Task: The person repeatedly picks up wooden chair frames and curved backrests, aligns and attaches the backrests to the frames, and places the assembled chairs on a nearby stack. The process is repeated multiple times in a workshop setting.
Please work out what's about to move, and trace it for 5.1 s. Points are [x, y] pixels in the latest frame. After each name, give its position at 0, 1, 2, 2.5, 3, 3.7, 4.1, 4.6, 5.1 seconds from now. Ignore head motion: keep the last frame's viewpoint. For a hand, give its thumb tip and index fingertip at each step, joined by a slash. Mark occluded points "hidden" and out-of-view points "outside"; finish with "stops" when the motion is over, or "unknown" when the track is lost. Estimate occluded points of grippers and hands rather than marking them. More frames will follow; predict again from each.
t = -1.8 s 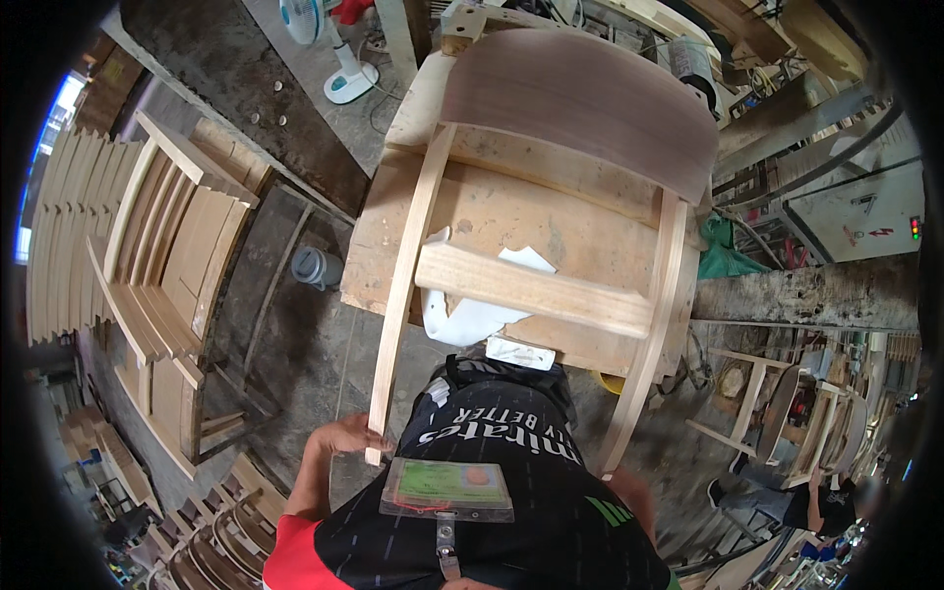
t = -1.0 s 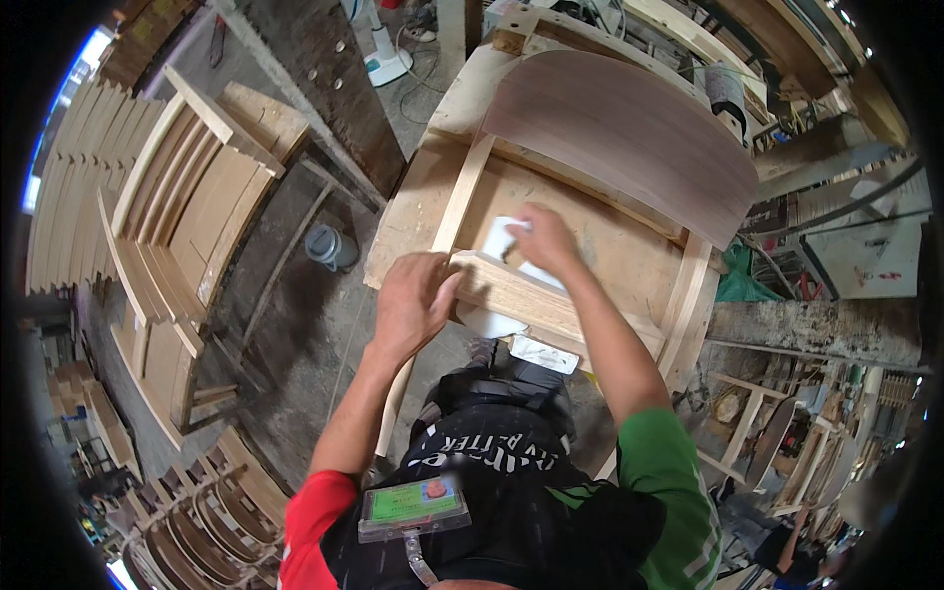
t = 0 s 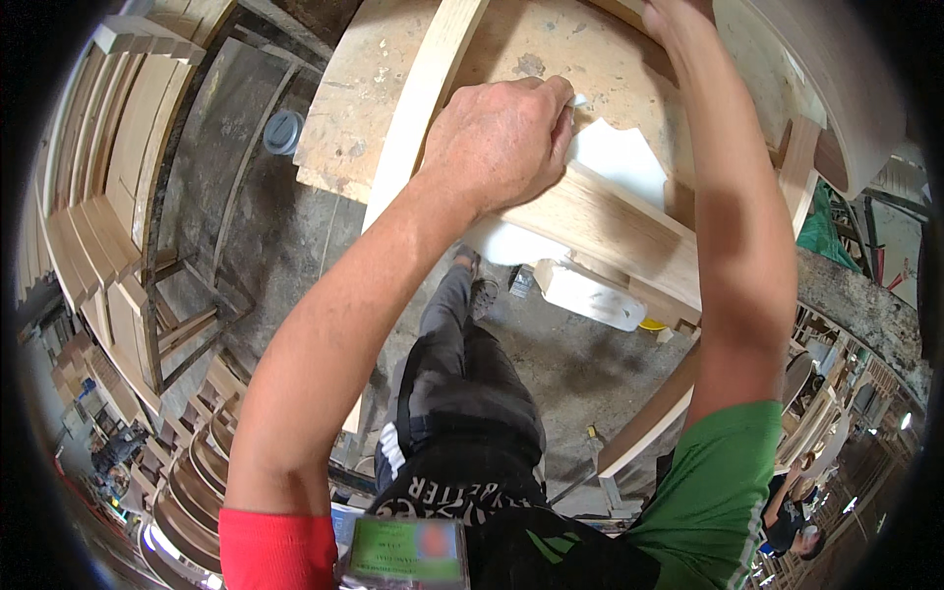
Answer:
wooden chair frame with curved backrest: [605, 229] [593, 221] [592, 222] [596, 221] [605, 225] [585, 216] [584, 217] [581, 223] [613, 228]
small white foam scrap: hidden hidden hidden hidden [626, 12] hidden hidden hidden [708, 124]
left hand: [559, 118]/[551, 106] [565, 130]/[551, 119] [563, 118]/[543, 119] [556, 124]/[546, 109] [557, 126]/[541, 112] [559, 126]/[547, 115] [560, 126]/[548, 126] [559, 129]/[548, 122] [549, 122]/[548, 107]
right hand: outside outside outside outside [654, 31]/[639, 21] outside outside outside [737, 160]/[737, 152]

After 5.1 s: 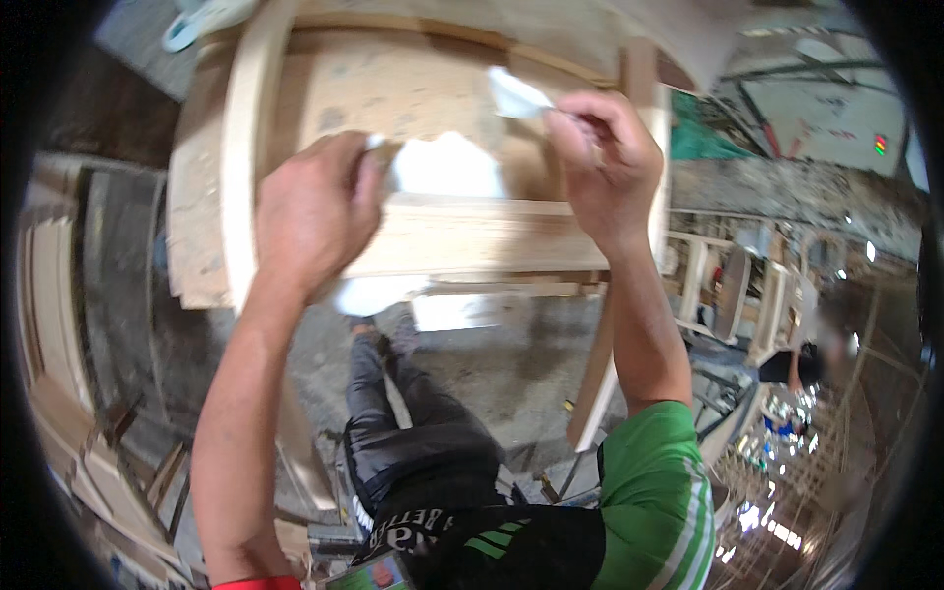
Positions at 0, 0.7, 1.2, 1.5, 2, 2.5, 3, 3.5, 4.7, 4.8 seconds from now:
wooden chair frame with curved backrest: [457, 236] [476, 236] [455, 242] [455, 242] [455, 242] [455, 242] [426, 239] [437, 238] [468, 249] [468, 249]
small white foam scrap: [375, 142] [386, 137] [376, 151] [372, 159] [390, 154] [495, 119] hidden hidden [464, 130] [483, 129]
left hand: [364, 164]/[362, 148] [374, 156]/[371, 135] [381, 168]/[363, 149] [391, 168]/[361, 134] [370, 165]/[364, 156] [402, 168]/[376, 128] [400, 171]/[385, 151] [406, 174]/[391, 156] [437, 175]/[435, 149] [485, 176]/[493, 150]
right hand: [558, 116]/[556, 108] [735, 102]/[740, 91] [372, 150]/[371, 149] [370, 139]/[373, 147] [380, 131]/[384, 125] [471, 117]/[458, 103] outside outside [480, 125]/[479, 114] [491, 155]/[485, 141]

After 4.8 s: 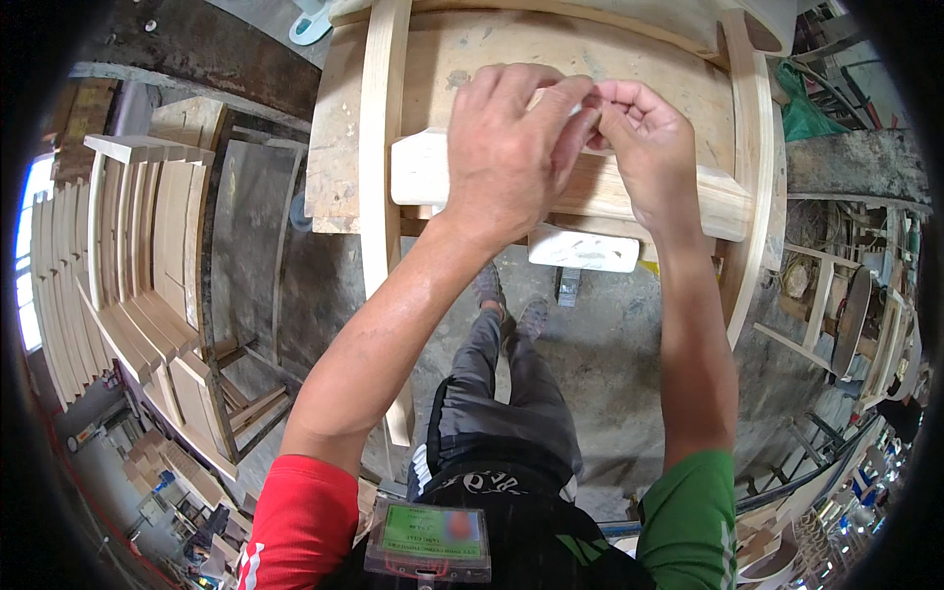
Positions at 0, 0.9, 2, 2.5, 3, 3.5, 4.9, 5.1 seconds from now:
wooden chair frame with curved backrest: [578, 189] [618, 187] [661, 196] [663, 190] [650, 190] [585, 177] [736, 450] [786, 464]
small white foam scrap: [581, 78] [711, 94] hidden [732, 73] [810, 70] hidden hidden hidden
left hand: [584, 113]/[584, 86] [696, 95]/[696, 78] [671, 8]/[659, 3] [729, 72]/[717, 62] [803, 78]/[803, 79] [333, 251]/[316, 280] [634, 463]/[621, 442] [754, 450]/[746, 433]
right hand: [591, 100]/[586, 91] [758, 159]/[779, 147] [730, 175]/[763, 161] [728, 176]/[759, 164] [719, 174]/[749, 158] [683, 323]/[687, 314] [679, 521]/[678, 514] [693, 532]/[691, 529]

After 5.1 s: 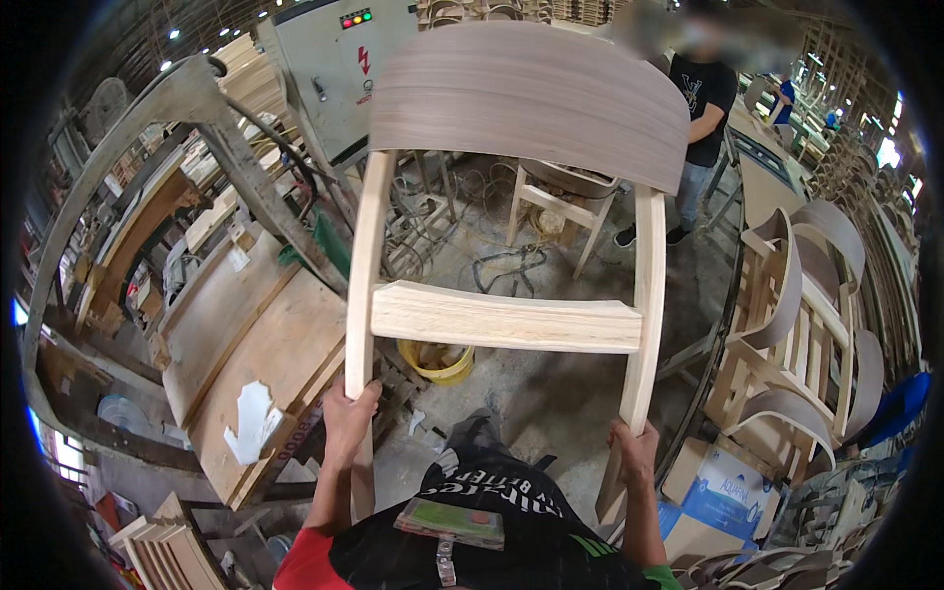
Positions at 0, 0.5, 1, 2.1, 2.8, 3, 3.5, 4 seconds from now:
wooden chair frame with curved backrest: [506, 319] [562, 221] [579, 162] [605, 110] [604, 102] [595, 103] hidden hidden
left hand: [376, 385]/[371, 388] [460, 249]/[455, 256] [500, 168]/[496, 174] [554, 108]/[546, 113] [537, 122]/[525, 122] [537, 128]/[522, 125] [534, 294]/[528, 306] [577, 441]/[583, 444]
right hand: [614, 422]/[618, 421] [647, 332]/[651, 333] [643, 245]/[645, 250] [638, 152]/[640, 154] [636, 144]/[643, 153] [634, 153]/[642, 162] [578, 144]/[578, 145] [480, 340]/[479, 346]

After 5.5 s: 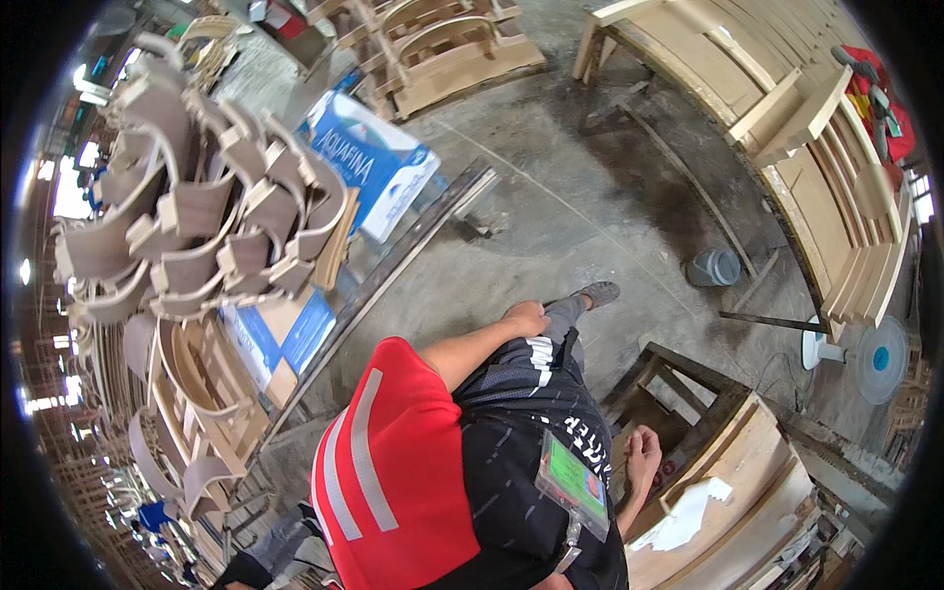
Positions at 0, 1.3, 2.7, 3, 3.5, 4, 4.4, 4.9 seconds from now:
H-shaped wooden chair frame without backrest: [863, 162] [875, 163] [876, 159] [876, 160] [877, 160] [878, 161] [881, 176] [837, 189]
left hand: [552, 318]/[543, 319] [804, 137]/[794, 118] [806, 136]/[797, 117] unknown
right hand: [635, 431]/[635, 427] [680, 382]/[681, 383] [677, 373]/[678, 367] [672, 373]/[673, 369] [672, 371]/[672, 369] [672, 374]/[671, 373] [740, 376]/[734, 377] [831, 320]/[823, 330]

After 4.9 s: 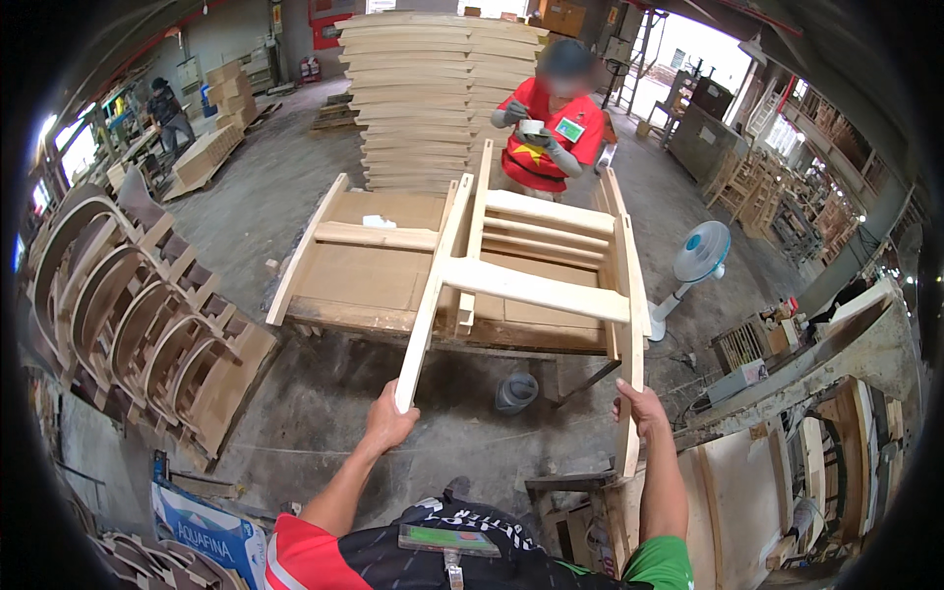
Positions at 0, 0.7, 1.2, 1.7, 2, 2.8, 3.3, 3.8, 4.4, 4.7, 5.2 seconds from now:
H-shaped wooden chair frame without backrest: [535, 289] [540, 401] outside [667, 585] [641, 578] [656, 587] [657, 583] [658, 583] [658, 582] outside outside
small white foam scrap: hidden hidden hidden hidden hidden [680, 570] [708, 519] [728, 470] [717, 552] outside outside
left hand: [415, 410]/[402, 380] [402, 437]/[398, 436] [436, 557]/[431, 554] [625, 539]/[624, 520] [586, 541]/[598, 512] [679, 570]/[683, 562] [672, 573]/[669, 567] unknown
right hand: [616, 384]/[619, 389] [598, 528]/[616, 519] outside outside outside [679, 571]/[686, 568] [725, 524]/[723, 520] [730, 471]/[730, 468] [721, 556]/[721, 553] outside outside/[744, 589]

